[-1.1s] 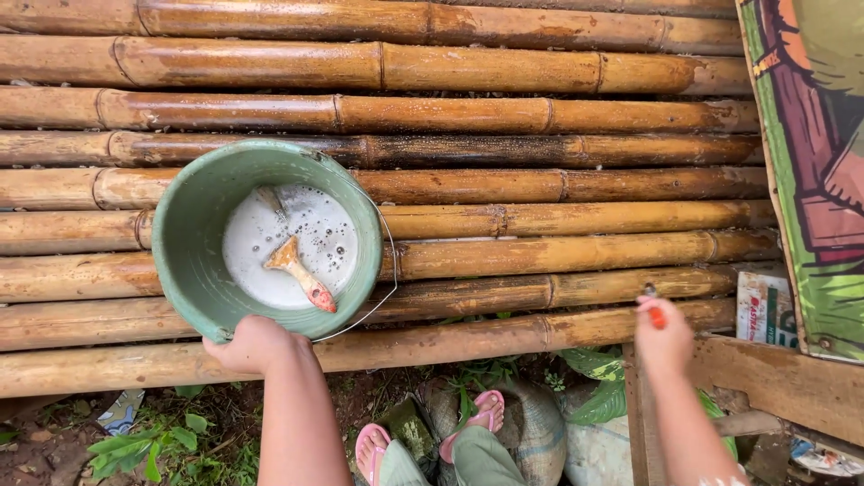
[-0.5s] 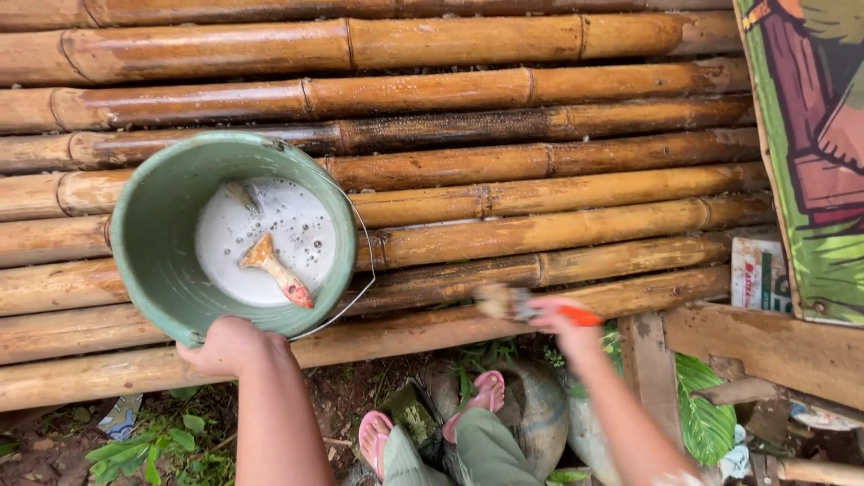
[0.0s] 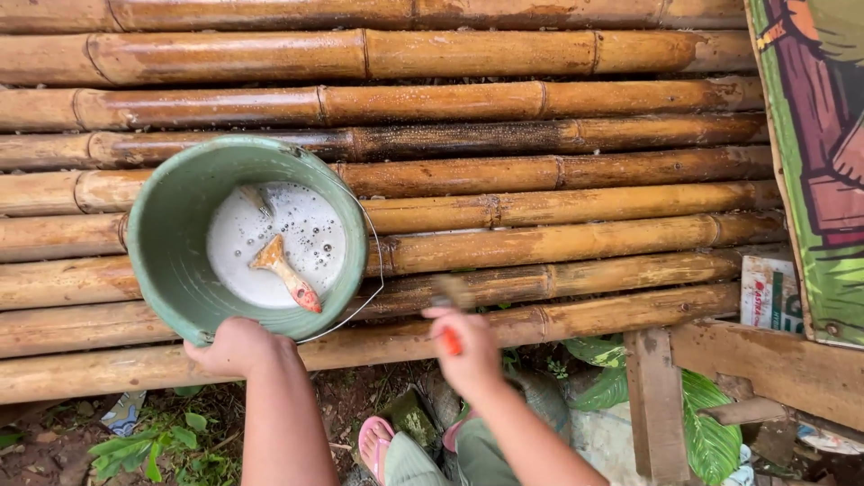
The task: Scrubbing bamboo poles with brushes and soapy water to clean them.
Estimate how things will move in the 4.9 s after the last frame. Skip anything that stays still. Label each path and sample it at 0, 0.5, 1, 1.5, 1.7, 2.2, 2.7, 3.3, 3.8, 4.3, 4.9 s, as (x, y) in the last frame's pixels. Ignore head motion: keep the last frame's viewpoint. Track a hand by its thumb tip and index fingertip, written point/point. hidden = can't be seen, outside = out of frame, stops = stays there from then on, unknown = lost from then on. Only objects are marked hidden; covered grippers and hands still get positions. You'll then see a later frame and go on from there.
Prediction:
paintbrush with orange handle: (450, 317) (647, 298) (451, 330) (431, 350) (446, 293) (518, 280) (634, 269) (517, 231) (546, 278) (639, 300) (576, 338)
left hand: (241, 336)/(185, 337) (241, 331)/(183, 332) (230, 333)/(184, 325) (236, 325)/(188, 314) (242, 328)/(189, 323) (249, 311)/(182, 327) (244, 324)/(197, 310) (210, 335)/(171, 336) (219, 327)/(176, 322) (232, 323)/(188, 308) (249, 337)/(192, 325)
right hand: (440, 334)/(432, 336) (637, 306)/(634, 305) (457, 344)/(449, 342) (425, 379)/(430, 384) (456, 309)/(447, 291) (511, 284)/(505, 276) (632, 276)/(640, 272) (516, 243)/(521, 232) (535, 301)/(531, 301) (625, 314)/(624, 315) (573, 356)/(570, 362)

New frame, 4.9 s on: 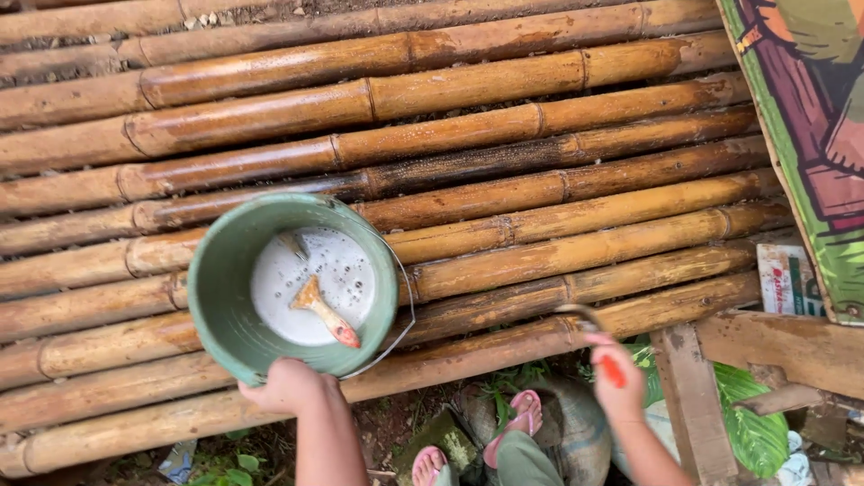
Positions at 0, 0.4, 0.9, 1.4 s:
paintbrush with orange handle: (597, 342) (591, 348) (457, 384) (569, 328)
left hand: (291, 376)/(239, 371) (287, 372)/(231, 379) (287, 366)/(235, 370) (283, 359)/(232, 362)
right hand: (596, 359)/(594, 365) (590, 364)/(582, 364) (449, 396)/(451, 406) (563, 334)/(561, 335)

